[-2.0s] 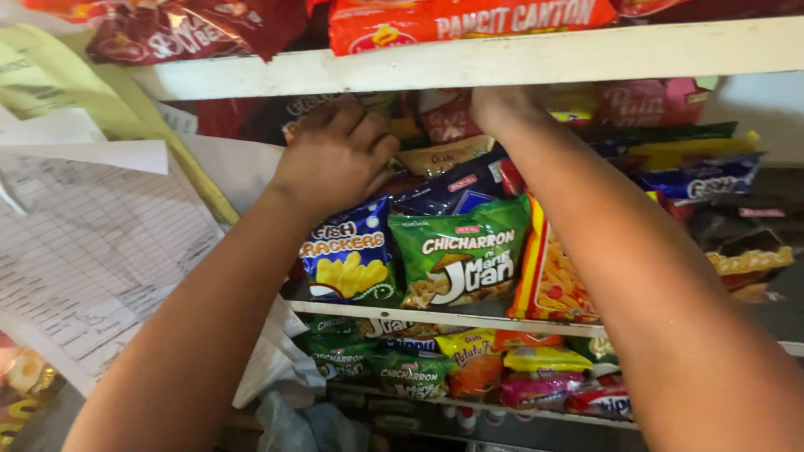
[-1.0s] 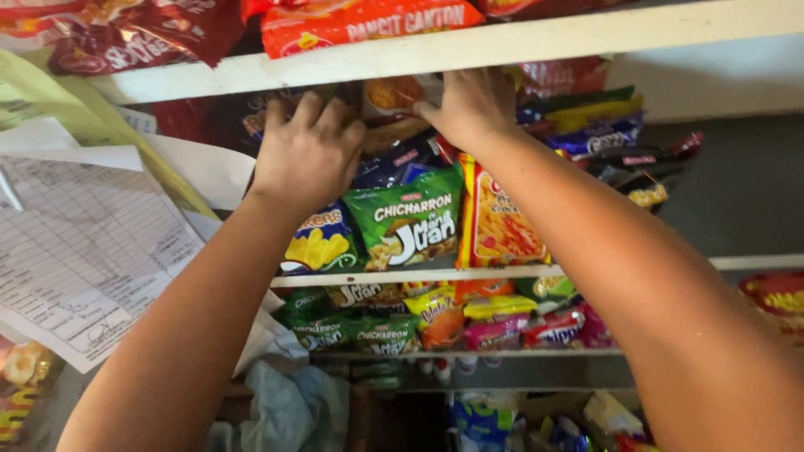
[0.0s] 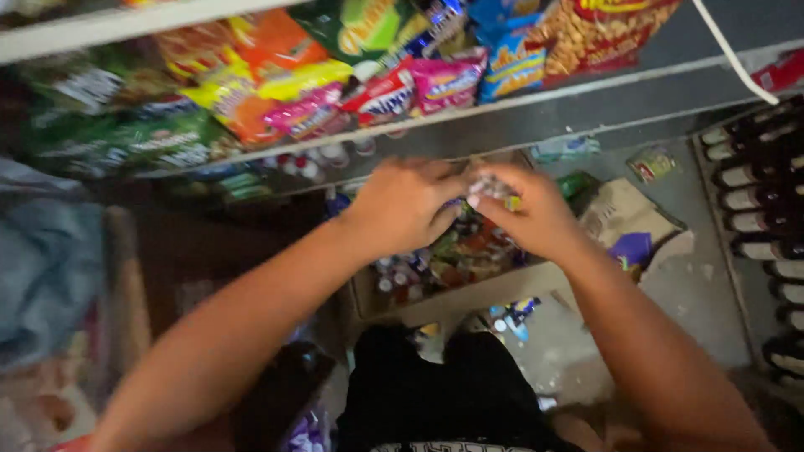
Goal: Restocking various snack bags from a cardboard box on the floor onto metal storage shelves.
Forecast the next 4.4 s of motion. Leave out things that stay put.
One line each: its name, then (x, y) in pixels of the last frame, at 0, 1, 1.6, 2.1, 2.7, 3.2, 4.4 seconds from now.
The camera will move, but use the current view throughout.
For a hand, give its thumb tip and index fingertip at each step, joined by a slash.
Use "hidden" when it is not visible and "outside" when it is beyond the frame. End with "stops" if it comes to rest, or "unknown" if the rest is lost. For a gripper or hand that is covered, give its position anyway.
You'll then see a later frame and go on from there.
orange Mang Juan chicharron bag: hidden (470, 216) (460, 228) (438, 236) (388, 235) hidden hidden
left hand: (455, 214)/(462, 195) (439, 295)/(432, 287) (446, 278)/(436, 291) (444, 255)/(419, 226) (382, 257)/(341, 188) unknown
right hand: (475, 201)/(475, 177) (474, 238)/(484, 207) (453, 236)/(469, 205) (435, 239)/(448, 230) (425, 221)/(446, 117) outside unknown

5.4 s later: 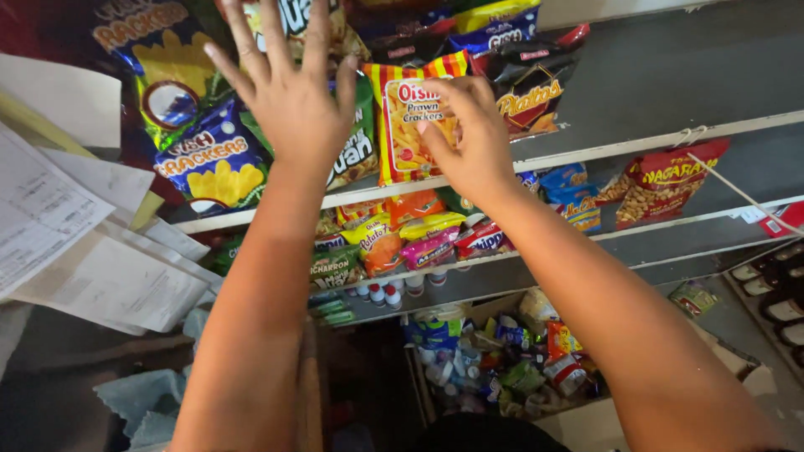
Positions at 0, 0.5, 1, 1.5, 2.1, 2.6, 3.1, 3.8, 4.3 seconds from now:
blue Oishi fish crackers bag: (479, 363) (479, 363) (479, 363) (479, 363) (481, 372) (525, 379) (533, 338) (494, 288) (450, 134)
left hand: (346, 59)/outside (510, 215)/(513, 191) (497, 362)/(493, 353) (478, 401)/(469, 392) (490, 390)/(483, 383) (515, 390)/(510, 374) (537, 347)/(522, 327) (482, 271)/(465, 261) (406, 165)/(344, 90)
right hand: (423, 124)/(426, 83) (520, 213)/(523, 194) (546, 346)/(543, 344) (522, 391)/(522, 385) (513, 400)/(525, 392) (530, 403)/(525, 376) (533, 363)/(529, 322) (494, 310)/(500, 266) (480, 148)/(485, 112)

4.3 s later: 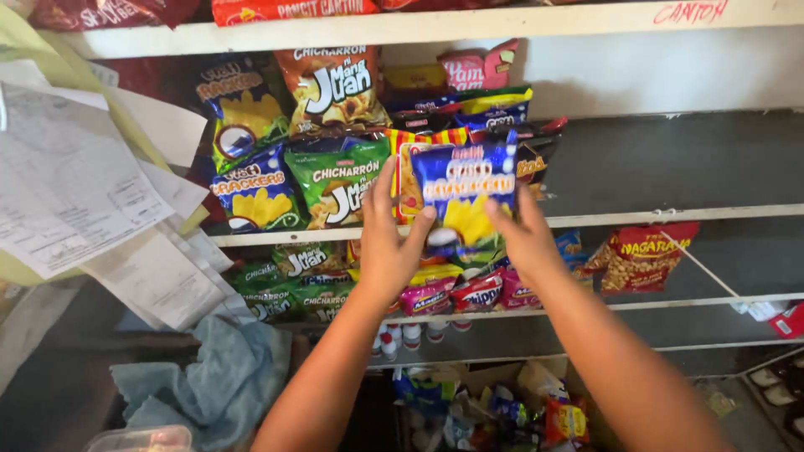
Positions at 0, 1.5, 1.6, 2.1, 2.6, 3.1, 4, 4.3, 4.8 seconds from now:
blue Oishi fish crackers bag: (465, 196) (425, 91) (427, 93) (439, 95) hidden hidden hidden hidden hidden
left hand: (433, 214)/(395, 162) (410, 100)/(412, 73) (409, 101)/(410, 75) (416, 107)/(423, 81) (488, 228)/(498, 212) (498, 418)/(498, 416) outside outside outside
right hand: (487, 207)/(492, 182) (434, 54)/(438, 35) (433, 49)/(438, 34) (454, 58)/(457, 49) (526, 204)/(524, 197) (546, 402)/(542, 396) outside outside outside

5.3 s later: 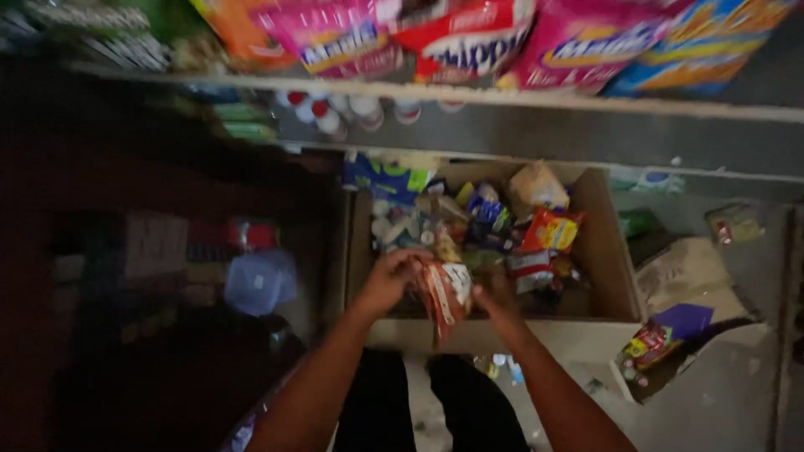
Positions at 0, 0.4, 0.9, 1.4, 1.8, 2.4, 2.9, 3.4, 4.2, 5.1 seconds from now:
orange Mang Juan chicharron bag: (443, 289) (446, 389) hidden hidden hidden hidden hidden hidden hidden hidden
green Magic Chips bag: (484, 259) (484, 259) (484, 259) (484, 259) (484, 259) (484, 259) (484, 259) (484, 259) (484, 259) (452, 293)
left hand: (421, 263)/(427, 260) (428, 303)/(444, 304) outside/(235, 313) unknown
right hand: (475, 288)/(477, 273) (488, 342)/(455, 292) outside/(583, 293) unknown

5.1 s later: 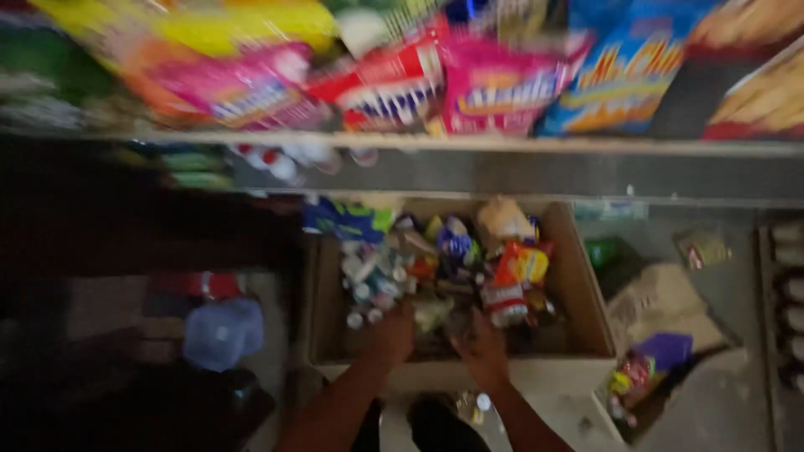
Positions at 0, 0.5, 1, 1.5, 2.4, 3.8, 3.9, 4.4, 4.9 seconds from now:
green Magic Chips bag: (432, 313) (457, 394) hidden hidden hidden hidden hidden hidden hidden
left hand: (419, 325)/(415, 304) (435, 417)/(437, 384) unknown
right hand: (454, 337)/(467, 314) (444, 398)/(459, 336) unknown

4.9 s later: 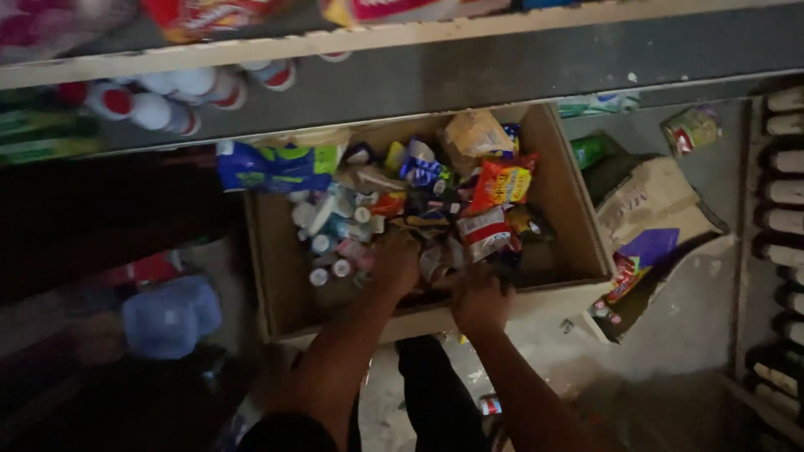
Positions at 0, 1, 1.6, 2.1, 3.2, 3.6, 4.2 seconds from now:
blue Piattos bag: (425, 226) (431, 290) outside hidden hidden hidden hidden
left hand: (419, 257)/(420, 243) (408, 281)/(415, 263) outside unknown
right hand: (461, 290)/(473, 269) (436, 301)/(453, 261) (427, 369)/(429, 321) unknown

